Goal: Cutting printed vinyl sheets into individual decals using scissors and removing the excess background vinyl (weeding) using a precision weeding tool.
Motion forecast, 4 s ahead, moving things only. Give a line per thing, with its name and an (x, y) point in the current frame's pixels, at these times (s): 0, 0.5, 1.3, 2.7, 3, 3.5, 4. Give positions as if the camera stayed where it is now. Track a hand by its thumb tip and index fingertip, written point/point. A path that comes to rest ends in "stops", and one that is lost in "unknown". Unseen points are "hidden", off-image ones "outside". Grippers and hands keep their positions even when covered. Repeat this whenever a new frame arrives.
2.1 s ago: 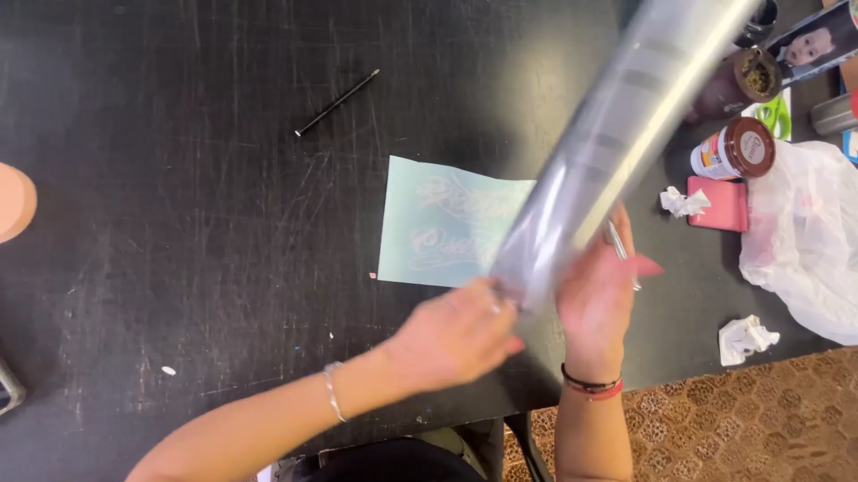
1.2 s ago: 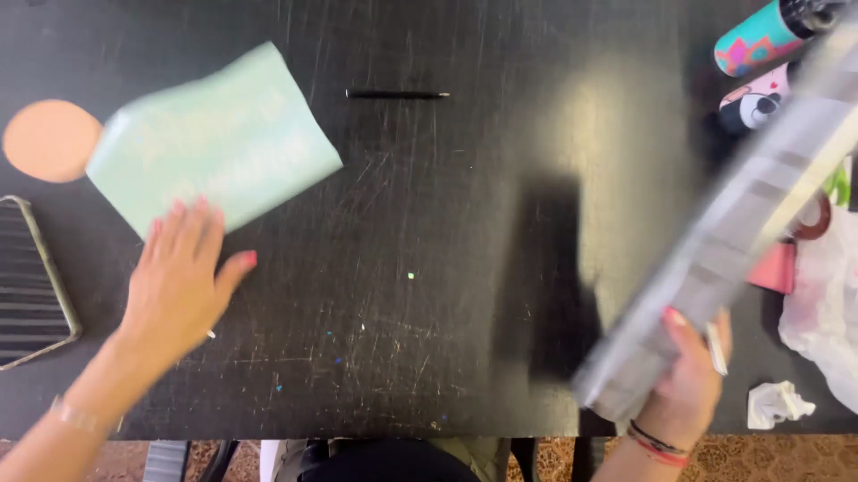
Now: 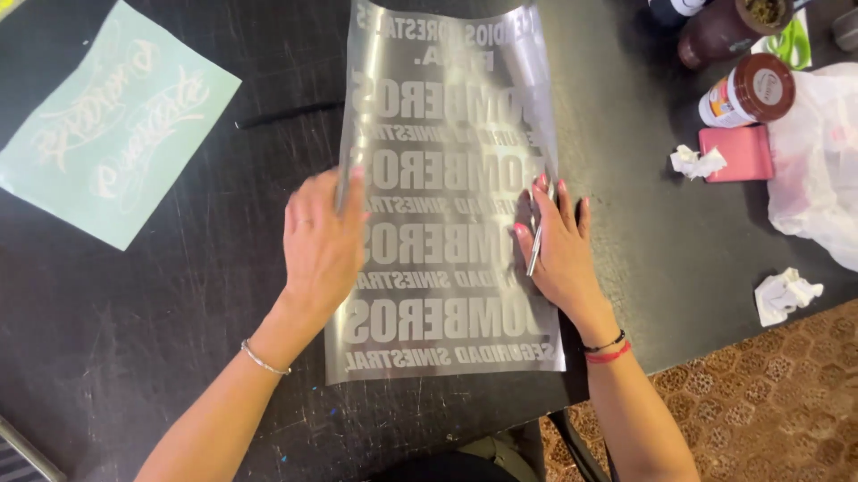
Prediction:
silver vinyl sheet with BOMBEROS lettering: (446, 187) (457, 187) (465, 207) (499, 197) (503, 200) (431, 255) (359, 232)
silver craft knife: (539, 234) (571, 225) (595, 224) (609, 220) (610, 217) (607, 212) (585, 295)
left hand: (361, 205)/(356, 174) (376, 201)/(384, 173) (362, 192)/(363, 169) (251, 358)/(238, 358) (479, 345)/(393, 252) (289, 275)/(284, 266) (460, 243)/(446, 174)
right hand: (514, 228)/(534, 191) (561, 209)/(558, 185) (564, 205)/(575, 194) (579, 195)/(588, 203) (583, 192)/(590, 201) (574, 192)/(608, 197) (562, 259)/(577, 276)

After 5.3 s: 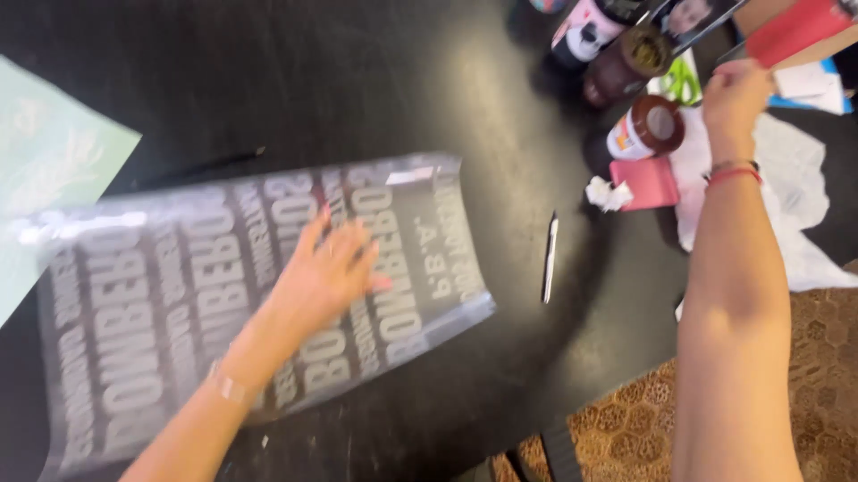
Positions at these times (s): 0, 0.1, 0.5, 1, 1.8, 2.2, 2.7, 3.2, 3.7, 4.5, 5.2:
silver vinyl sheet with BOMBEROS lettering: (248, 295) (257, 293) (273, 276) (265, 287) (243, 320) (252, 315) (260, 313) (260, 313) (270, 294) (262, 299) (260, 278)
silver craft knife: (551, 257) (551, 257) (551, 257) (551, 257) (551, 257) (551, 257) (551, 257) (551, 257) (551, 257) (551, 257) (564, 289)
green-handled scissors: (677, 80) (677, 80) (673, 59) (752, 39) (446, 437) (449, 435) (453, 435) (453, 426) (453, 429) (519, 358) (508, 350)
left hand: (393, 283)/(371, 250) (421, 336)/(403, 280) (406, 345)/(426, 308) (410, 344)/(428, 313) (401, 362)/(413, 344) (396, 361)/(413, 345) outside (415, 419)/(418, 402) (395, 375)/(414, 361) (424, 388)/(412, 368) (350, 389)/(356, 289)
right hand: (725, 76)/(715, 67) (692, 91)/(709, 89) (681, 73)/(685, 75) (758, 24)/(740, 31) (437, 436)/outside (435, 440)/outside (437, 440)/outside (440, 438)/(450, 478) (432, 443)/outside (516, 404)/(547, 390) (530, 276)/(542, 290)

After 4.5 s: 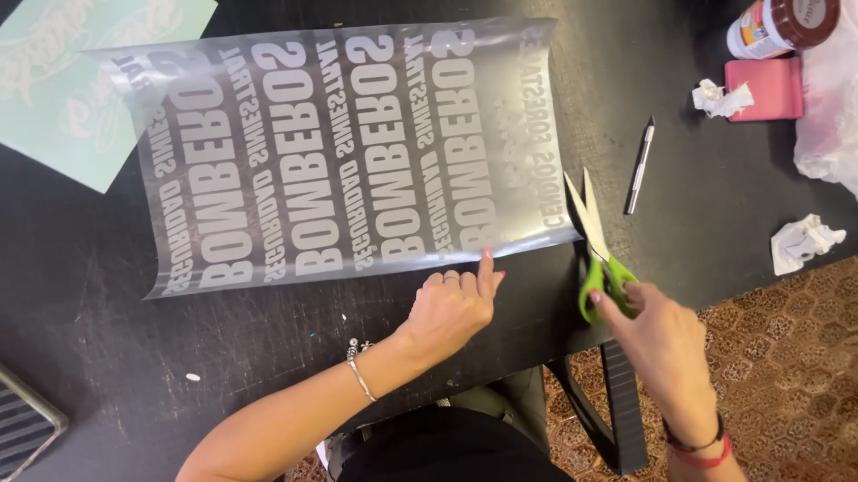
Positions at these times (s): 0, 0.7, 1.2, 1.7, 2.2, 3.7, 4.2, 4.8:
silver vinyl sheet with BOMBEROS lettering: (349, 158) (343, 142) (312, 131) (309, 133) (340, 131) (316, 149) (309, 145) (307, 137)
silver craft knife: (641, 166) (667, 181) (504, 247) (535, 192) (487, 252) (471, 262) (492, 246) (475, 254)
left hand: (497, 274)/(487, 251) (423, 267)/(435, 169) (416, 252)/(419, 166) (419, 243)/(422, 166) (419, 241)/(424, 164) (412, 223)/(431, 167) (362, 187)/(384, 181) (408, 200)/(420, 161)
right hand: (593, 298)/(623, 292) (636, 154)/(648, 169) (467, 206)/(470, 201) (492, 202)/(507, 180) (471, 211)/(466, 194) (437, 220)/(440, 205) (445, 199)/(448, 201) (443, 206)/(436, 205)

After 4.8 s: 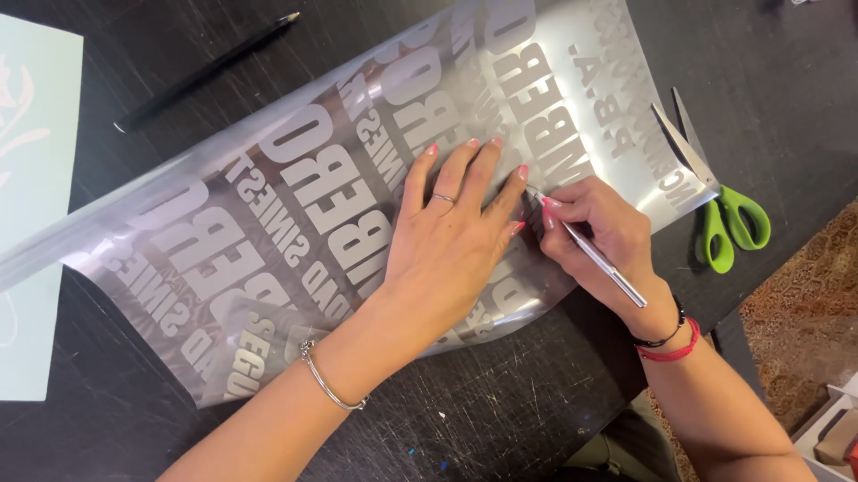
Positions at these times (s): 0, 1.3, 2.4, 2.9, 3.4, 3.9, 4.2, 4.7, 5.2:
silver vinyl sheet with BOMBEROS lettering: (382, 201) (409, 199) (415, 202) (398, 185) (400, 183) (379, 187) (371, 176) (414, 203) (402, 172)
silver craft knife: (587, 248) (585, 235) (585, 228) (586, 230) (604, 242) (622, 93) (538, 51) outside (546, 93)
left hand: (520, 225)/(521, 168) (507, 211)/(530, 137) (507, 216)/(502, 122) (507, 212)/(522, 136) (484, 192)/(492, 157) (498, 206)/(469, 119) (490, 200)/(472, 133) (429, 187)/(461, 139) (434, 69)/(432, 4)
right hand: (554, 212)/(555, 217) (546, 206)/(539, 203) (545, 198)/(545, 197) (545, 202)/(545, 196) (541, 215)/(542, 202) (572, 75)/(554, 47) (503, 33)/outside outside (502, 74)/(516, 66)

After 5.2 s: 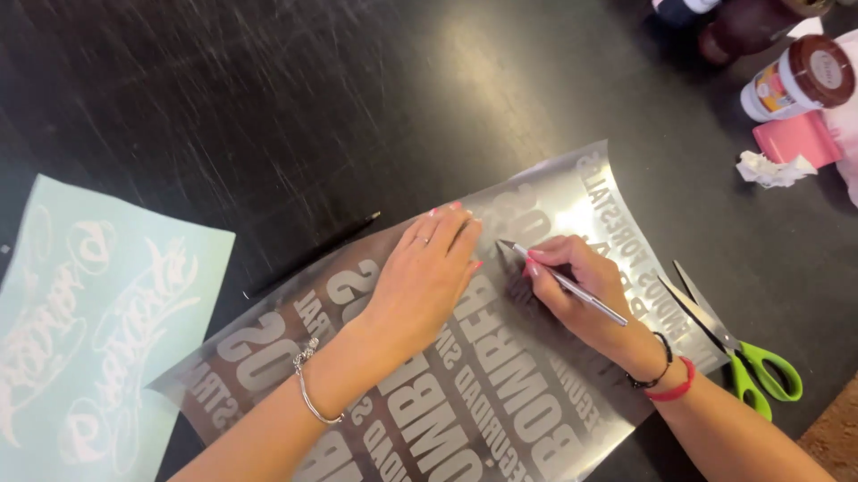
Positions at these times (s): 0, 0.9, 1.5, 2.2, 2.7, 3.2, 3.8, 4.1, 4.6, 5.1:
silver vinyl sheet with BOMBEROS lettering: (449, 348) (417, 336) (418, 340) (416, 337) (416, 336) (411, 333) (410, 336) (417, 336) (411, 334) (411, 342)
silver craft knife: (566, 283) (565, 284) (557, 290) (565, 289) (560, 285) (549, 259) (549, 276) (550, 277) (540, 291) (569, 287)
left hand: (475, 264)/(474, 224) (485, 279)/(465, 236) (486, 271)/(485, 228) (489, 282)/(475, 228) (489, 279)/(485, 227) (413, 260)/(446, 255) (458, 248)/(455, 233) (434, 270)/(469, 225) (420, 260)/(451, 255) (413, 231)/(428, 238)
right hand: (529, 267)/(540, 260) (533, 264)/(549, 266) (527, 267)/(532, 267) (530, 264)/(543, 268) (529, 265)/(535, 260) (521, 253)/(524, 247) (526, 260)/(529, 258) (524, 261)/(525, 254) (514, 277)/(513, 273) (539, 249)/(523, 197)

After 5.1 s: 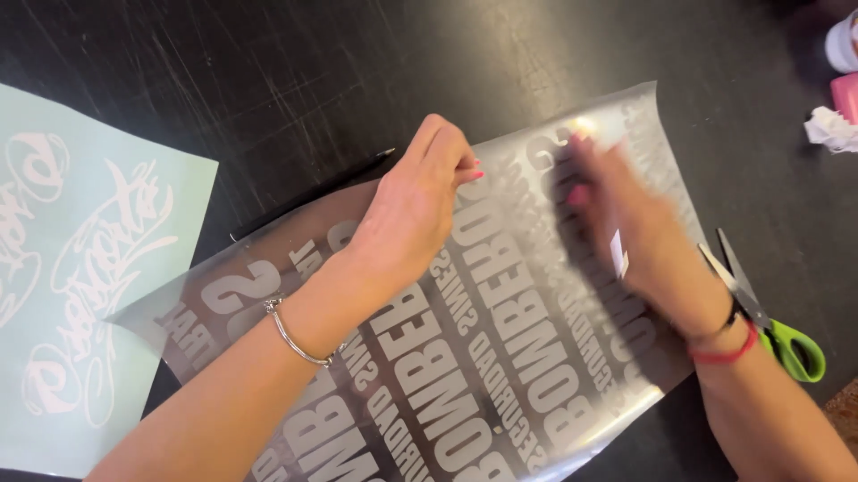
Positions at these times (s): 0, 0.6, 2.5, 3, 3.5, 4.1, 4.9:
silver vinyl sheet with BOMBEROS lettering: (429, 301) (493, 314) (506, 380) (506, 380) (506, 380) (506, 380) (504, 359)
silver craft knife: (617, 252) (558, 425) (676, 338) (625, 393) (590, 393) (649, 410) (649, 331)
left hand: (438, 173)/(457, 183) (493, 178)/(470, 179) unknown
right hand: (585, 205)/(574, 139) (507, 430)/(489, 384) (644, 320)/(637, 317) (595, 404)/(567, 371) (563, 388)/(562, 386) (618, 403)/(607, 400) (633, 319)/(632, 314)

